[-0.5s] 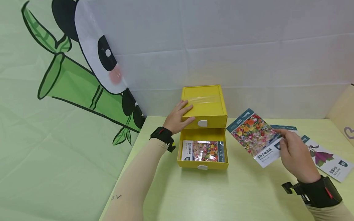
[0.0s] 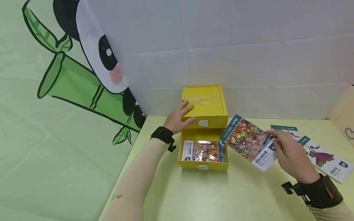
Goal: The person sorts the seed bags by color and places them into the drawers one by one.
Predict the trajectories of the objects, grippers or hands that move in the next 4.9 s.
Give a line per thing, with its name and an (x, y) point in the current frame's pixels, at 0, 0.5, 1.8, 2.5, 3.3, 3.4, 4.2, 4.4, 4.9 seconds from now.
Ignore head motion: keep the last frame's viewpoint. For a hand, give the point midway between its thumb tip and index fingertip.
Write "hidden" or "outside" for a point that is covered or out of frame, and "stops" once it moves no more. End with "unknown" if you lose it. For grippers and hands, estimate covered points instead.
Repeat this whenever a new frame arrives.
colorful flower seed packet: (251, 142) (240, 140) (226, 138) (225, 138) (208, 148) (203, 152) (199, 150) (200, 150) (200, 158)
right hand: (263, 135) (247, 130) (223, 125) (219, 131) (207, 140) (204, 143) (203, 144) (203, 145) (204, 149)

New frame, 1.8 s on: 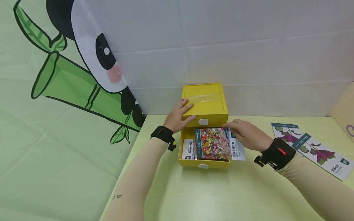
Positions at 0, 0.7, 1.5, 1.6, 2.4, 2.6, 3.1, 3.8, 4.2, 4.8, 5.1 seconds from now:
colorful flower seed packet: (220, 144) (220, 143) (202, 153) (196, 157) (193, 155) (193, 154) (193, 163) (197, 152) stops
right hand: (219, 129) (216, 135) (203, 143) (200, 146) (199, 148) (199, 148) (200, 152) (201, 170) (206, 173) (204, 171) (203, 170)

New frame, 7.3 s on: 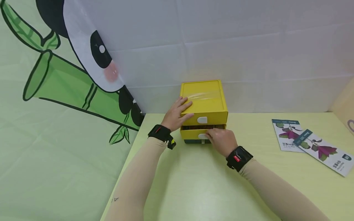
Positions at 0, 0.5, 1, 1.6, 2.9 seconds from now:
right hand: (201, 135) (205, 132) (205, 132) (201, 135) (194, 155)

